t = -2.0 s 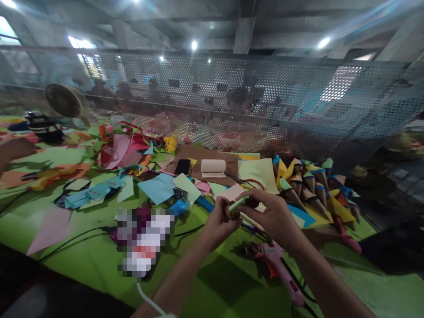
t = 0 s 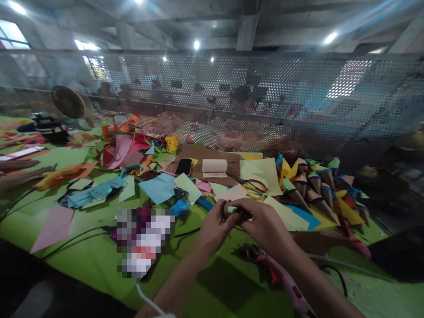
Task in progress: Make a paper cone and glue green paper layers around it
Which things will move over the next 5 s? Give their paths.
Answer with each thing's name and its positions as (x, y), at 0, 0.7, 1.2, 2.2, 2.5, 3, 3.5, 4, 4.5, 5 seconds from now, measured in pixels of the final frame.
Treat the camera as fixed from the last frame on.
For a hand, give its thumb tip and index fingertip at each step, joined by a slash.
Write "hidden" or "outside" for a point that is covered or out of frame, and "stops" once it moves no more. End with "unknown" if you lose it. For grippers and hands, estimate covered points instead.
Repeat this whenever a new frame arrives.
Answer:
brown paper cone: (227, 210) (227, 206) (230, 208) (231, 211) (230, 214) (233, 221) (234, 224) (237, 222) (235, 220) (234, 219)
light green folded paper: (233, 209) (231, 207) (234, 210) (236, 213) (240, 219) (244, 227) (245, 229) (248, 232) (245, 227) (244, 226)
left hand: (239, 211)/(234, 212) (231, 207)/(232, 211) (235, 211)/(235, 210) (244, 222)/(240, 210) (249, 228)/(239, 212) (254, 238)/(244, 219) (256, 242)/(245, 224) (243, 220)/(239, 220) (237, 215)/(238, 213) (251, 238)/(244, 219)
right hand: (241, 217)/(227, 206) (244, 214)/(231, 215) (244, 213)/(236, 217) (241, 207)/(238, 206) (244, 212)/(236, 211) (245, 217)/(240, 214) (243, 215)/(240, 222) (245, 214)/(246, 220) (246, 213)/(246, 219) (245, 213)/(242, 216)

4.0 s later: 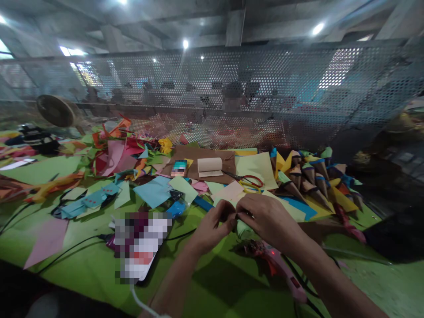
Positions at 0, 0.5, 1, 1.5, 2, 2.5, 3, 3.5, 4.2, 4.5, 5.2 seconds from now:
brown paper cone: (232, 219) (230, 218) (229, 217) (225, 212) (223, 211) (226, 214) (224, 215) (226, 215) stops
light green folded paper: (243, 228) (240, 223) (239, 223) (233, 218) (230, 215) (234, 220) (232, 220) (234, 221) stops
pink hot glue gun: (274, 257) (274, 257) (274, 257) (274, 257) (274, 257) (275, 256) (321, 249) (286, 230) (280, 234) stops
left hand: (238, 217)/(234, 217) (231, 212)/(233, 210) (247, 234)/(239, 215) (236, 225)/(232, 212) (234, 223)/(232, 210) (238, 229)/(235, 212) (239, 230)/(235, 215) (241, 230)/(237, 216) (242, 233)/(239, 218) stops
right hand: (239, 210)/(241, 216) (241, 210)/(241, 215) (240, 210)/(237, 213) (238, 208)/(234, 209) (260, 211)/(254, 206) (287, 283)/(287, 272) (317, 278)/(302, 252) (277, 242)/(271, 233) (271, 247)/(268, 234) (270, 246)/(266, 234) (271, 243)/(268, 241)

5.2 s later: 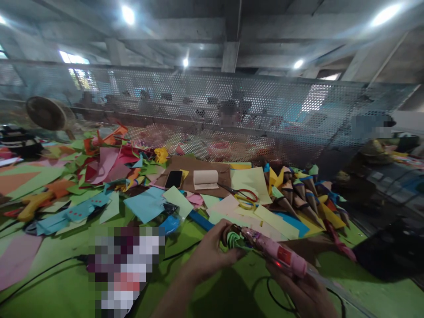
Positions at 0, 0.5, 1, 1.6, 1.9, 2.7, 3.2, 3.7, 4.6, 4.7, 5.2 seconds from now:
pink hot glue gun: (278, 254) (275, 255) (276, 256) (275, 255) (278, 254) (273, 255) (304, 254) (311, 290) hidden hidden hidden
left hand: (245, 252)/(241, 237) (244, 255)/(241, 237) (245, 252)/(241, 236) (244, 253)/(239, 233) (243, 250)/(239, 232) (242, 253)/(239, 234) (239, 245)/(234, 232) (236, 245)/(233, 229) (243, 251)/(237, 234) (242, 251)/(237, 235) (245, 256)/(240, 236)
right hand: (271, 264)/(266, 262) (269, 264)/(270, 271) (269, 265)/(271, 269) (268, 264)/(268, 268) (272, 262)/(269, 263) (265, 263)/(265, 265) (293, 263)/(283, 260) (310, 298)/(306, 304) (248, 240)/(250, 244) (247, 241)/(250, 246) (246, 239)/(245, 241)

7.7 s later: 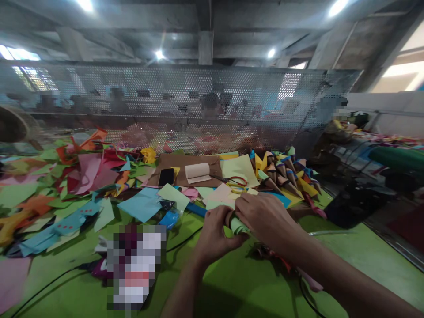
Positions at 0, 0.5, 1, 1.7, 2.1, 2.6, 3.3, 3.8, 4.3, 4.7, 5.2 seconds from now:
brown paper cone: (230, 219) (230, 220) (229, 222) (228, 222) (226, 218) (220, 214) hidden hidden hidden hidden hidden
light green folded paper: (238, 226) (239, 227) (238, 228) (236, 226) (233, 222) (224, 213) (231, 213) (230, 214) stops
left hand: (244, 235)/(237, 219) (244, 236)/(238, 219) (247, 236)/(239, 216) (247, 235)/(241, 214) (244, 230)/(237, 214) (236, 218)/(229, 209) (242, 224)/(237, 210) stops
right hand: (240, 208)/(243, 213) (238, 209)/(240, 212) (234, 213)/(237, 215) (232, 215)/(235, 217) (236, 207)/(228, 201) (246, 219)/(240, 215) (242, 222)/(242, 225) (242, 222)/(240, 223) (245, 224)/(240, 220) (249, 226)/(239, 217) (249, 230)/(236, 220)

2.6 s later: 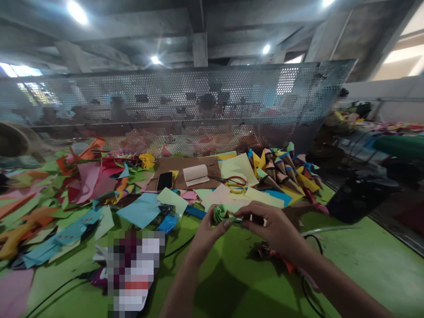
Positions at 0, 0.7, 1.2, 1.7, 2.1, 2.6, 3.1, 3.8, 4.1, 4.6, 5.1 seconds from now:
pink hot glue gun: (284, 256) (284, 256) (284, 256) (284, 256) (284, 256) (284, 256) (284, 256) (284, 256) (284, 256) (287, 253) (309, 228)
left hand: (231, 219)/(226, 210) (238, 225)/(234, 210) (238, 223)/(234, 207) (236, 225)/(234, 209) (234, 223)/(233, 212) (235, 225)/(234, 210) (233, 221)/(233, 211) (232, 222)/(234, 211) (230, 220)/(231, 212) stops
right hand: (242, 220)/(236, 217) (238, 224)/(239, 227) (239, 223)/(237, 225) (242, 225)/(236, 222) (246, 227)/(235, 219) (246, 231)/(232, 222) (249, 231)/(237, 224) (246, 236)/(231, 221) (271, 230)/(263, 222) (299, 272)/(303, 269) (315, 249)/(307, 244)

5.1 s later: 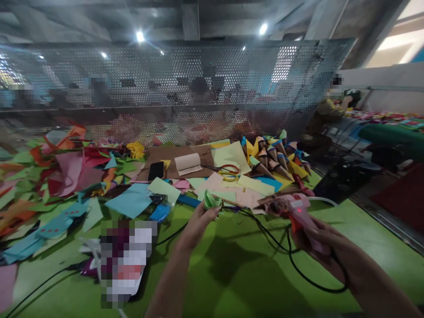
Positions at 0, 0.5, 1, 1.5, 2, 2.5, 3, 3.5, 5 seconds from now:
pink hot glue gun: (297, 211) (277, 211) (263, 208) (262, 207) (262, 208) (262, 209) (261, 207) (260, 209) (257, 209)
right hand: (301, 230)/(294, 226) (271, 220)/(267, 218) (256, 217)/(244, 202) (255, 216)/(244, 202) (256, 218)/(244, 201) (256, 217)/(245, 204) (256, 217)/(245, 204) (256, 217)/(248, 212) (254, 217)/(248, 216)

